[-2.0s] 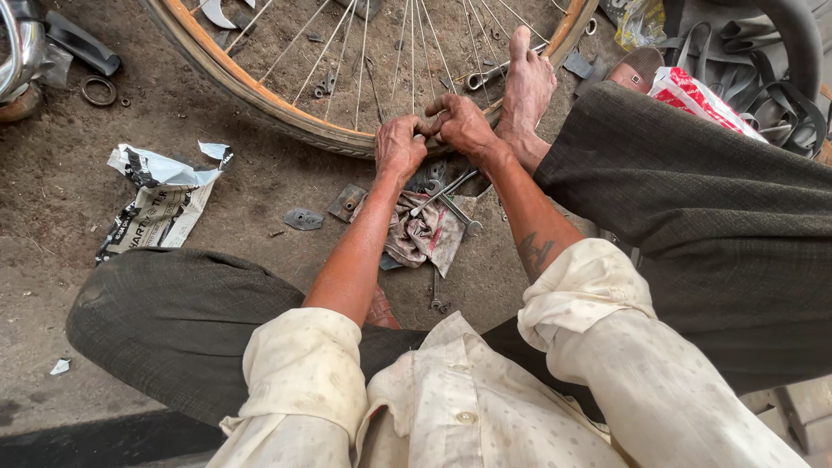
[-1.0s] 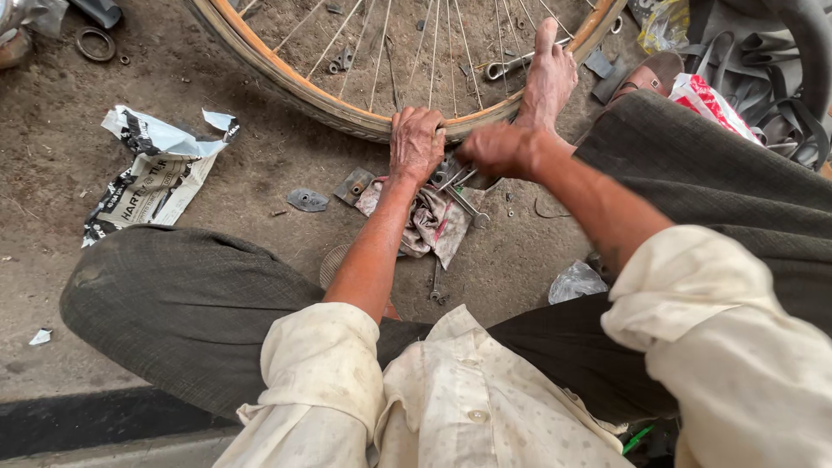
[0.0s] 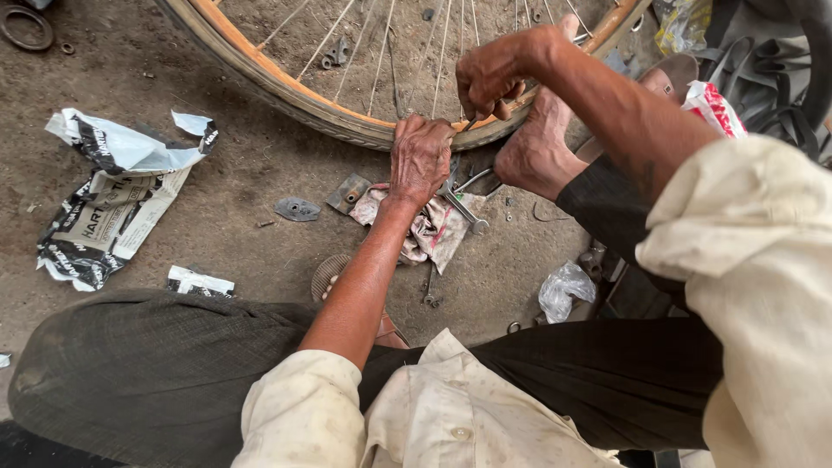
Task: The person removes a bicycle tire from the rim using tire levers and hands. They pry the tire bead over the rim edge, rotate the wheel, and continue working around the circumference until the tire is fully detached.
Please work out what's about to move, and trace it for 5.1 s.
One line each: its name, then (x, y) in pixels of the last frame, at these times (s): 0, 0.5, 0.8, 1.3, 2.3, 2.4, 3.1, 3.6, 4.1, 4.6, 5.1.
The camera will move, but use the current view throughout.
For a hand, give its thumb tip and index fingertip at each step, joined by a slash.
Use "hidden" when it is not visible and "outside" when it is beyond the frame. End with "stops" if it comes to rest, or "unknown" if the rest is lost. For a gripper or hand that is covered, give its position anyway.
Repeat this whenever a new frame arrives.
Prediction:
bicycle wheel with orange rim and tire: (397, 49) (392, 32) (392, 27) (401, 19) (400, 19) (403, 20) (401, 26) (403, 25) (415, 2) (417, 18) (434, 35)
metal tire lever: (476, 117) (467, 141) (464, 144) (460, 136) (450, 90) (455, 94) (443, 138) (435, 144) (467, 119) (427, 119) (421, 121)
left hand: (449, 140)/(450, 132) (442, 129)/(447, 126) (440, 129)/(442, 119) (385, 128)/(402, 99) (404, 140)/(411, 115) (410, 137)/(411, 119) (424, 123)/(418, 113) (404, 84)/(405, 77) (361, 127)/(381, 90) (362, 121)/(372, 97) (333, 127)/(350, 96)
right hand: (487, 109)/(474, 118) (480, 156)/(476, 136) (471, 183)/(473, 129) (465, 156)/(468, 118) (456, 72)/(464, 85) (454, 88)/(466, 96) (454, 149)/(436, 119) (432, 169)/(443, 124) (468, 121)/(449, 112) (432, 115)/(401, 97) (422, 127)/(391, 116)

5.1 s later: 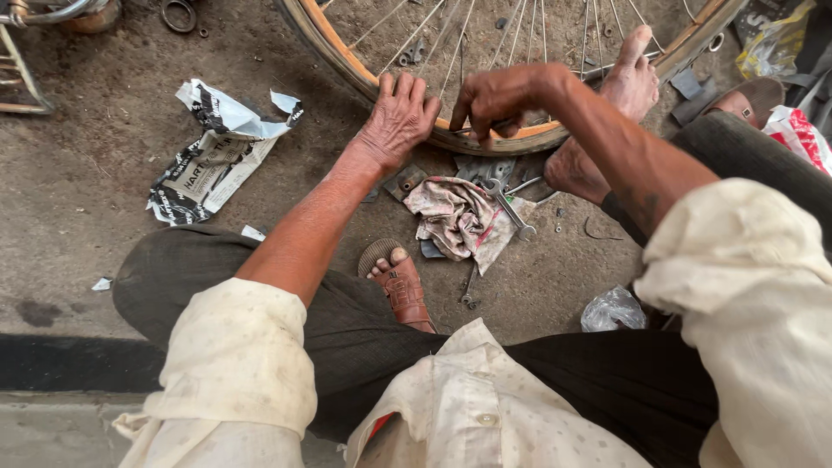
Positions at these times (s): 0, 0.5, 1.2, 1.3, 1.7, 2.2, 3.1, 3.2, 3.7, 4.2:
bicycle wheel with orange rim and tire: (504, 52) (512, 32) (517, 56) (514, 43) (531, 13) (535, 24) (546, 25) (541, 24) (517, 22) (479, 17)
metal tire lever: (481, 127) (460, 97) (441, 120) (441, 126) (446, 104) (449, 105) (420, 128) (402, 132) (441, 131) (476, 192)
left hand: (398, 130)/(418, 103) (385, 123)/(404, 95) (368, 122)/(389, 92) (370, 114)/(387, 90) (382, 108)/(390, 91) outside outside outside outside (448, 129)/(461, 106)
right hand: (481, 136)/(454, 124) (474, 101)/(450, 92) (444, 124)/(416, 119) (441, 130)/(411, 118) (445, 109)/(423, 107) (458, 101)/(443, 103) (425, 136)/(403, 107) (407, 155)/(402, 100) (459, 157)/(444, 122) (503, 136)/(495, 114)

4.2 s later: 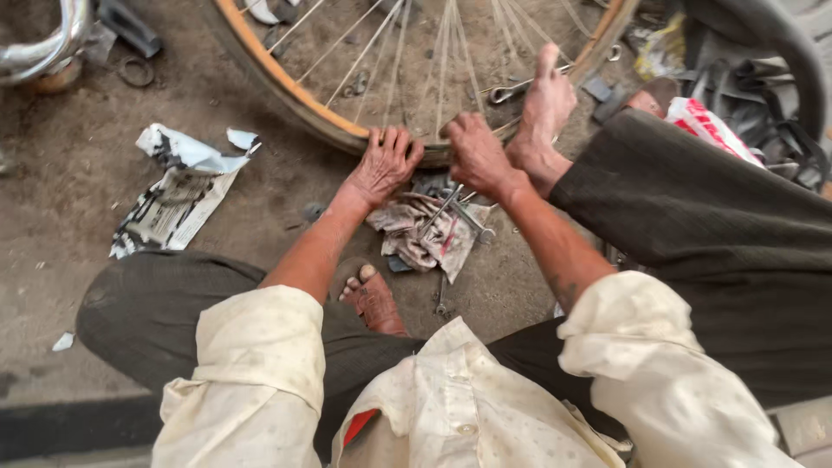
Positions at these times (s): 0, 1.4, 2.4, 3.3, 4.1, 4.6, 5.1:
bicycle wheel with orange rim and tire: (419, 58) (397, 60) (383, 58) (418, 68) (454, 51) (479, 50) (484, 46)
left hand: (407, 159)/(415, 137) (391, 163)/(405, 142) (361, 160)/(376, 145) (330, 96)/(321, 103) (274, 67)/(304, 84) (290, 37)/(313, 50) (298, 31)/(316, 48)
right hand: (457, 158)/(447, 140) (448, 158)/(437, 149) (431, 160)/(416, 155) (418, 159)/(418, 155) (415, 161)/(410, 143) (460, 205)/(456, 199) (467, 217)/(457, 214)

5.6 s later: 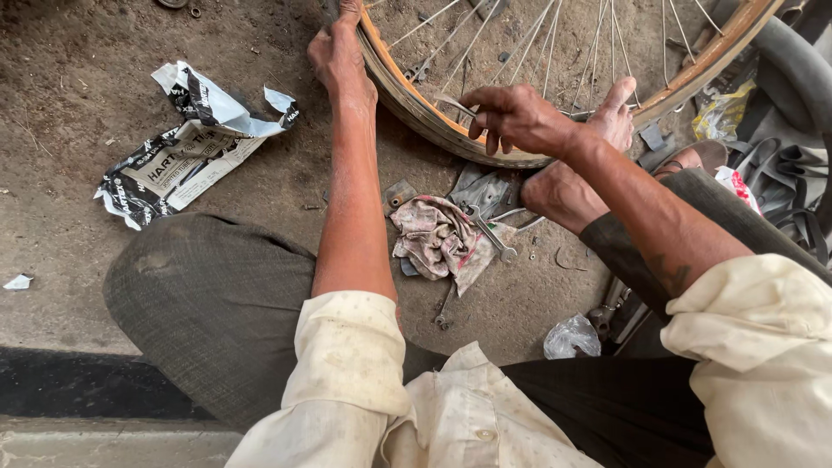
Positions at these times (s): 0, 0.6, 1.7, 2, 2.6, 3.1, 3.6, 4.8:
bicycle wheel with orange rim and tire: (549, 57) (553, 62) (537, 49) (540, 59) (538, 68) (538, 61) (515, 50) (511, 39)
metal tire lever: (465, 110) (463, 109) (430, 130) (472, 151) (483, 133) (466, 156) (458, 152) (468, 157)
left hand: outside/(361, 24) (344, 21)/(360, 44) outside/(339, 6) outside (332, 19)/(334, 23) (336, 11)/(343, 20) outside/(347, 3) outside
right hand: (482, 118)/(459, 101) (461, 126)/(438, 119) (419, 189)/(434, 118) (485, 181)/(463, 152) (490, 143)/(467, 140) (479, 179)/(472, 147) (462, 187)/(462, 135) (493, 187)/(495, 197)

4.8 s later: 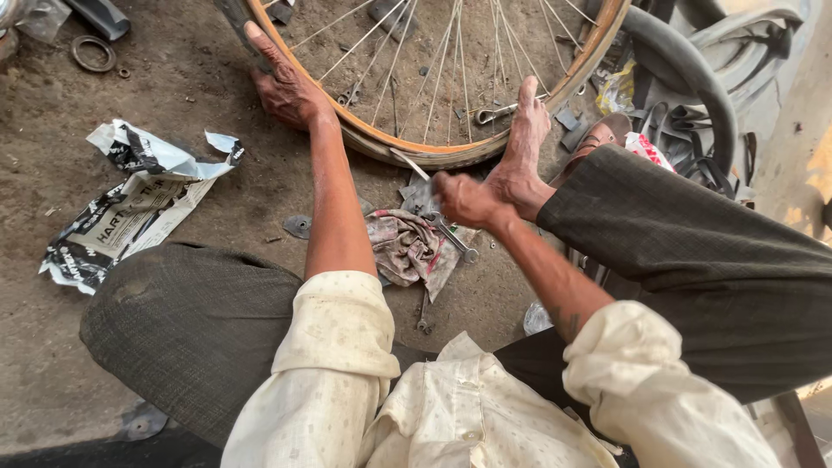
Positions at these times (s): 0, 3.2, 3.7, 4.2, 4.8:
bicycle wheel with orange rim and tire: (429, 58) hidden (444, 86) (432, 83) (455, 87)
metal tire lever: (415, 168) (334, 120) (300, 122) (318, 135) (391, 134)
right hand: (445, 195)/(449, 204) (349, 126)/(327, 114) (287, 171)/(313, 111) (358, 194)/(330, 130) (402, 133)/(383, 136)

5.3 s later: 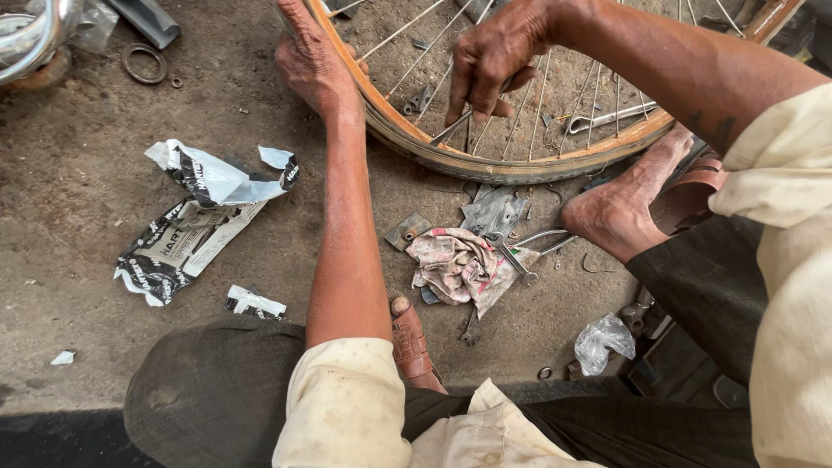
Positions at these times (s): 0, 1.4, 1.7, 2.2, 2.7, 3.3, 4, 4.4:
bicycle wheel with orange rim and tire: (546, 65) (521, 24) (547, 3) outside (567, 1) outside outside outside
metal tire lever: (458, 124) (338, 64) (340, 44) (404, 75) (420, 83) (418, 96) (363, 94) (358, 88)
left hand: (281, 8)/(327, 32) outside outside outside outside outside outside outside
right hand: (475, 123)/(455, 123) (318, 81)/(351, 18) (344, 102)/(352, 30) (421, 93)/(400, 62) (442, 83)/(417, 83) (429, 100)/(405, 96) (316, 128)/(380, 82) (356, 114)/(365, 50)

